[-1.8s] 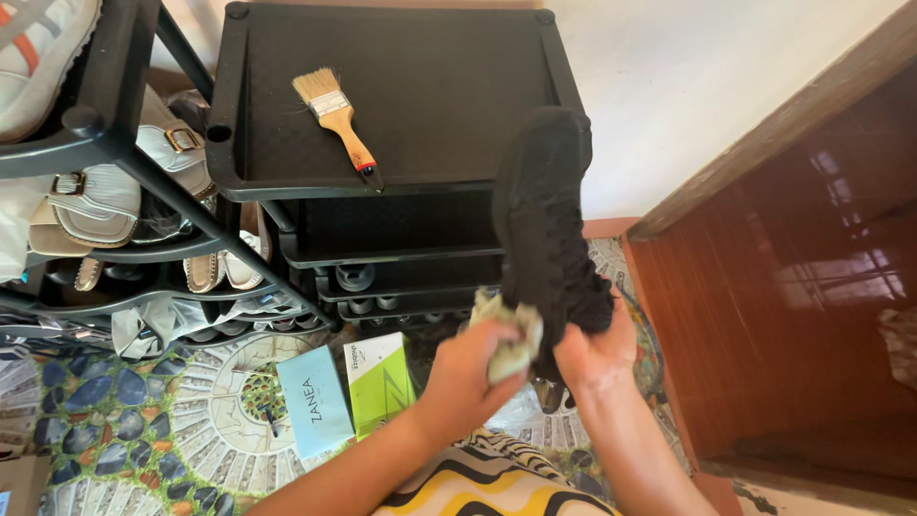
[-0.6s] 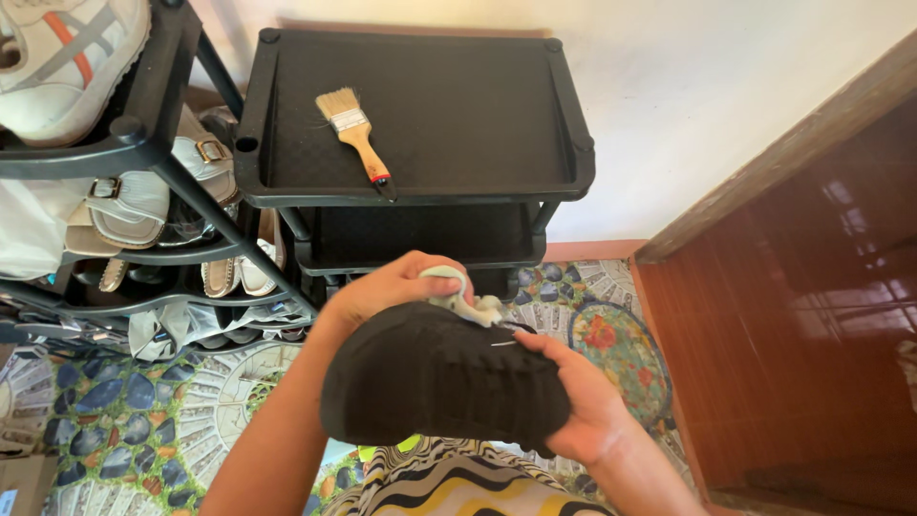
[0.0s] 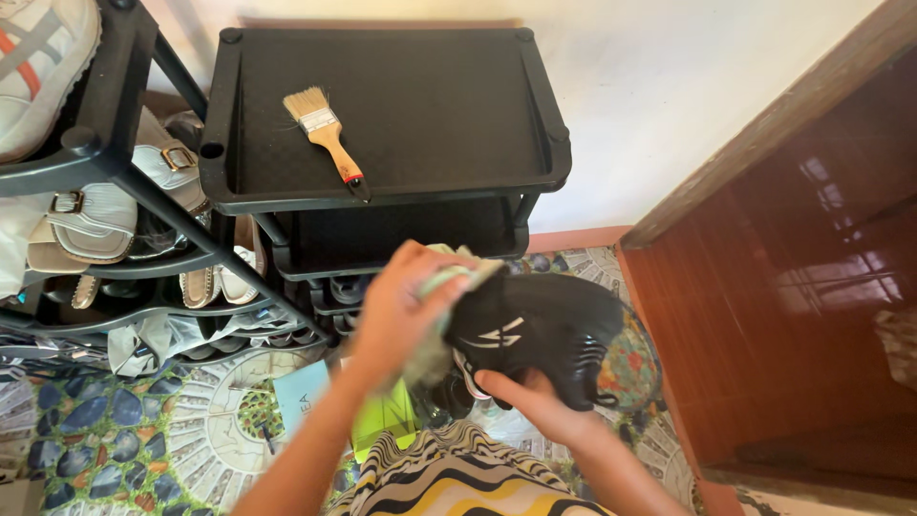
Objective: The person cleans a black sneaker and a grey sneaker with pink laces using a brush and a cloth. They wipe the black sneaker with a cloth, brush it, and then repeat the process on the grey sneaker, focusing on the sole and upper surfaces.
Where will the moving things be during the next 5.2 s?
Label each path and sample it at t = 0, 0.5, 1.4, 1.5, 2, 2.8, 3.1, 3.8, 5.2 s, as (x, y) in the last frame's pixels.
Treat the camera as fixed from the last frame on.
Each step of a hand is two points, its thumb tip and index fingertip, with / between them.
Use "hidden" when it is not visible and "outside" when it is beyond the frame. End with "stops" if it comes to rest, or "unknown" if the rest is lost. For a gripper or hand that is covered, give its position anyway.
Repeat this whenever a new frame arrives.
black sneaker: (536, 333) (510, 315) (547, 326) (561, 324) hidden hidden hidden hidden hidden
light green cloth: (447, 294) (582, 356) (379, 325) (353, 306) (422, 316) (395, 220) (439, 121) stops
wooden-handled paintbrush: (325, 135) (325, 135) (325, 135) (325, 135) (325, 135) (325, 135) (325, 135) (342, 302) (236, 347)
left hand: (466, 282)/(470, 262) (610, 405)/(610, 391) (380, 265)/(369, 255) (335, 250)/(334, 246) (445, 272)/(435, 249) (398, 189)/(379, 162) (393, 83)/(350, 64) (293, 323)/(344, 292) (181, 368)/(247, 316)
right hand: (488, 379)/(488, 340) (556, 359)/(562, 358) (538, 381)/(534, 365) (559, 382)/(546, 358) unknown

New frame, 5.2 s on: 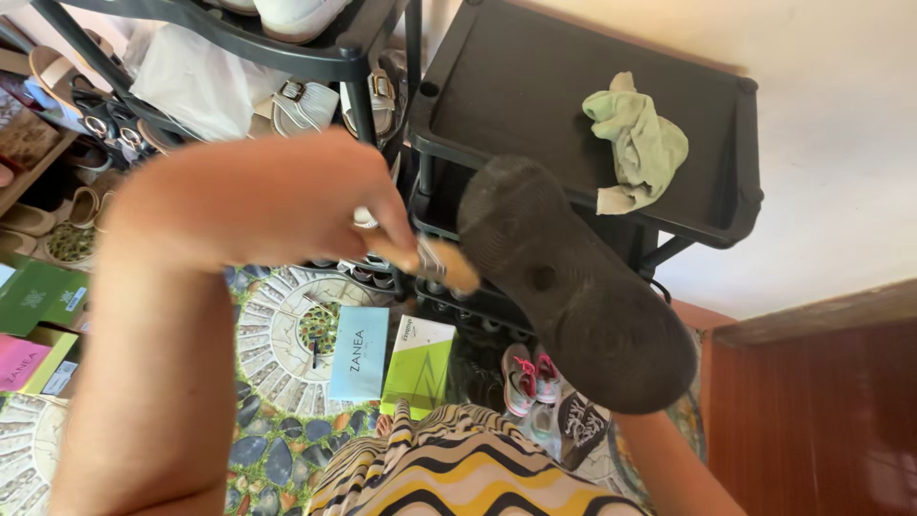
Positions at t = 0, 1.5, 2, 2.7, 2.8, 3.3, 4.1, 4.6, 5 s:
black sneaker: hidden (575, 271) (553, 305) (569, 304) (558, 306) (577, 323) (593, 365) (664, 382) (675, 384)
wooden-handled paintbrush: (418, 258) (540, 292) (591, 290) (487, 343) (424, 391) (456, 423) (558, 263) (640, 344) (547, 263)
left hand: (364, 255)/(424, 239) (452, 298)/(515, 281) (471, 307)/(549, 292) (400, 401)/(478, 346) (342, 422)/(419, 390) (385, 416)/(412, 425) (501, 279)/(551, 250) (569, 318)/(617, 333) (486, 266)/(530, 251)

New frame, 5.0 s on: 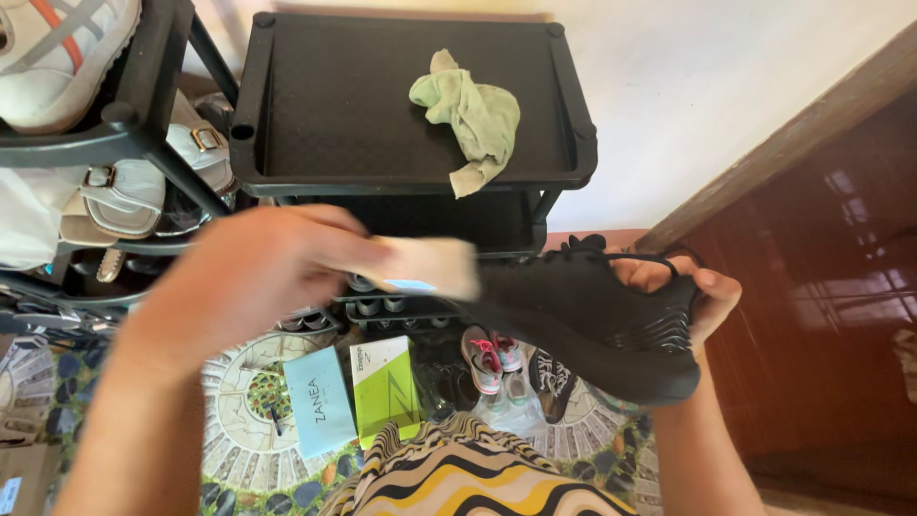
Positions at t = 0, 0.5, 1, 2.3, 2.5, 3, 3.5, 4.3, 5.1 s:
black sneaker: (585, 315) (582, 322) (581, 377) (505, 323) (498, 330) (508, 323) (489, 313) (536, 311) (526, 288)
wooden-handled paintbrush: (397, 265) (393, 265) (408, 299) (446, 290) (373, 291) (443, 286) (450, 305) (316, 115) (329, 117)
left hand: (348, 289)/(386, 256) (364, 273)/(389, 259) (386, 290)/(401, 280) (426, 296)/(434, 290) (353, 290)/(355, 292) (428, 287)/(428, 281) (421, 318)/(435, 300) (316, 149)/(313, 121) (527, 341)/(513, 250)
right hand: (711, 277)/(656, 311) (715, 285)/(671, 318) (689, 396)/(660, 375) (598, 369)/(594, 353) (599, 364)/(587, 357) (595, 361)/(583, 341) (537, 354)/(546, 340) (562, 356)/(560, 349) (513, 398)/(542, 382)

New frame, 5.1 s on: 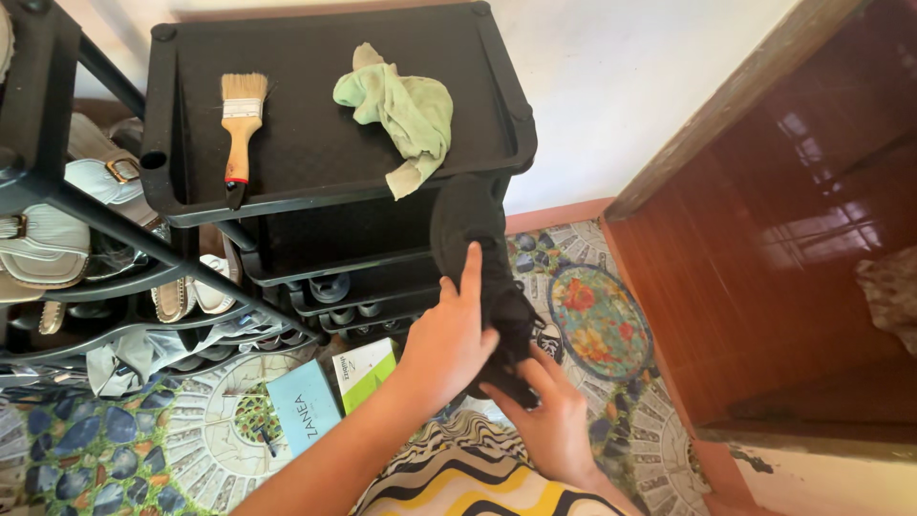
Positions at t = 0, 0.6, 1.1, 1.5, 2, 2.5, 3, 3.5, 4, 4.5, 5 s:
black sneaker: (484, 280) (476, 296) (502, 301) (512, 309) (508, 315) (539, 300) (535, 291) (540, 243) (531, 187) (506, 231) (496, 232)
light green cloth: (401, 115) (401, 115) (401, 115) (401, 115) (401, 115) (401, 115) (401, 115) (412, 130) (517, 293) (448, 375) (472, 335)
left hand: (492, 333)/(464, 243) (451, 335)/(458, 265) (446, 353)/(479, 292) (491, 364)/(501, 306) (522, 331)/(503, 315) (521, 453)/(526, 409) (375, 311)/(383, 301) (419, 132)/(409, 101) (491, 326)/(492, 292) (427, 370)/(459, 349) (445, 306)/(429, 275)
right hand: (486, 393)/(513, 372) (505, 304)/(513, 283) (573, 297)/(556, 278) (570, 291)/(495, 303) (572, 297)/(503, 302) (596, 295)/(522, 280) (594, 276)/(509, 274) (610, 238)/(522, 232) (581, 217)/(511, 222) (568, 215)/(494, 219) (539, 234)/(481, 256)

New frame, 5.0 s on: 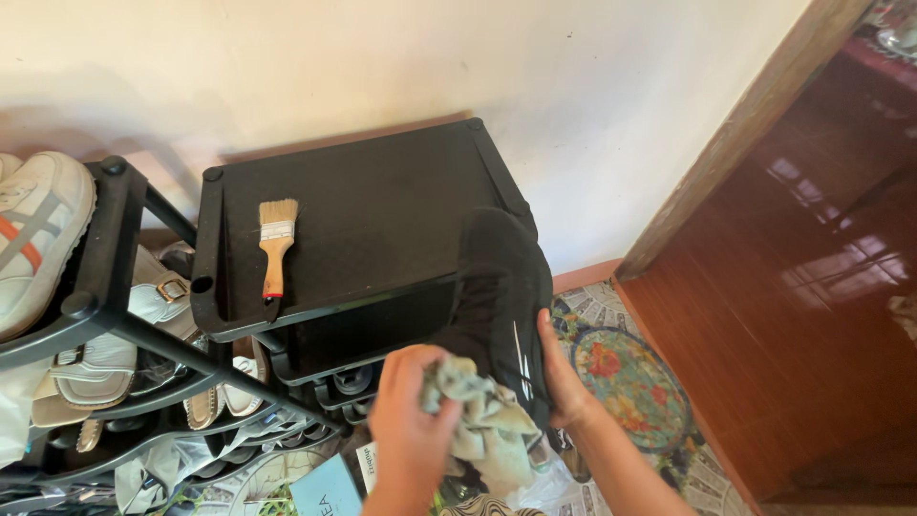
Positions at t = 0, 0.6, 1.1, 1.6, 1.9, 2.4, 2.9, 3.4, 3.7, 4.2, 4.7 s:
black sneaker: (502, 315) (509, 336) (512, 341) (507, 355) (502, 356) (481, 341) (479, 320) (485, 328) (489, 299) (506, 318) (499, 312)
light green cloth: (484, 420) (511, 468) (510, 463) (489, 442) (498, 465) (491, 450) (484, 435) (478, 422) (479, 419) (481, 414) (491, 389)
left hand: (458, 393)/(441, 365) (491, 477)/(487, 424) (491, 465)/(502, 415) (478, 454)/(474, 417) (477, 486)/(483, 463) (461, 422)/(468, 365) (484, 337)/(480, 301) (488, 423)/(481, 394) (459, 354)/(456, 293) (500, 414)/(495, 385) (488, 394)/(478, 395)
right hand: (541, 314)/(491, 338) (557, 326)/(521, 339) (553, 321)/(517, 338) (550, 336)/(521, 338) (546, 339)/(514, 338) (515, 329)/(502, 311) (504, 316)/(497, 299) (517, 313)/(502, 300) (520, 299)/(509, 282) (536, 304)/(519, 292) (531, 299)/(514, 290)

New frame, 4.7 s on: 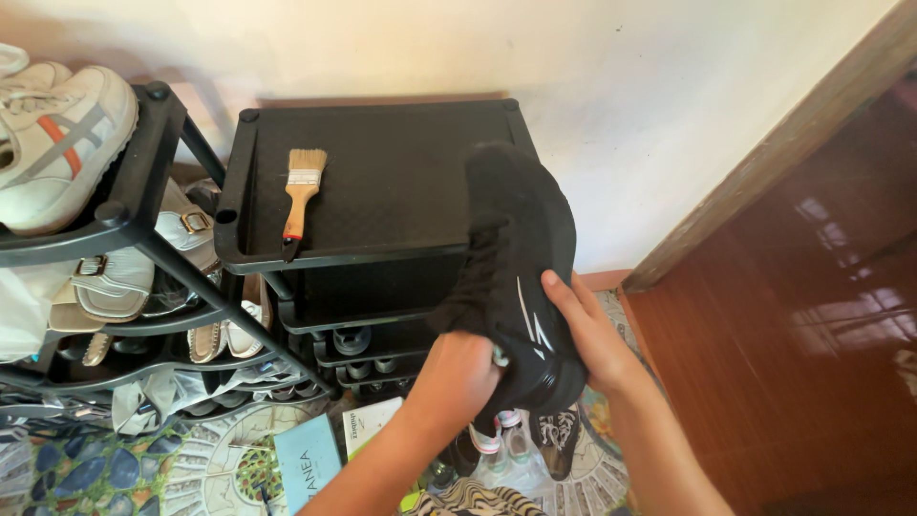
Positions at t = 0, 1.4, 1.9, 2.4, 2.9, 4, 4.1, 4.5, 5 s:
black sneaker: (516, 284) (519, 355) (523, 342) (536, 341) (544, 285) (524, 257) (513, 250) (534, 263) (560, 254)
light green cloth: (499, 355) (538, 299) (402, 191) (485, 223) (490, 296) (532, 333) (519, 305) (536, 341) (554, 338)
left hand: (492, 363)/(482, 362) (536, 314)/(546, 281) (388, 151)/(390, 155) (484, 233)/(479, 205) (485, 320)/(486, 285) (518, 364)/(544, 323) (506, 342)/(528, 296) (512, 383)/(532, 331) (528, 383)/(549, 332)
right hand: (552, 275)/(533, 267) (538, 334)/(529, 310) (564, 330)/(536, 323) (543, 335)/(499, 335) (560, 256)/(516, 246) (578, 251)/(512, 258) (574, 252)/(510, 264) (592, 258)/(522, 288) (620, 259)/(540, 265)

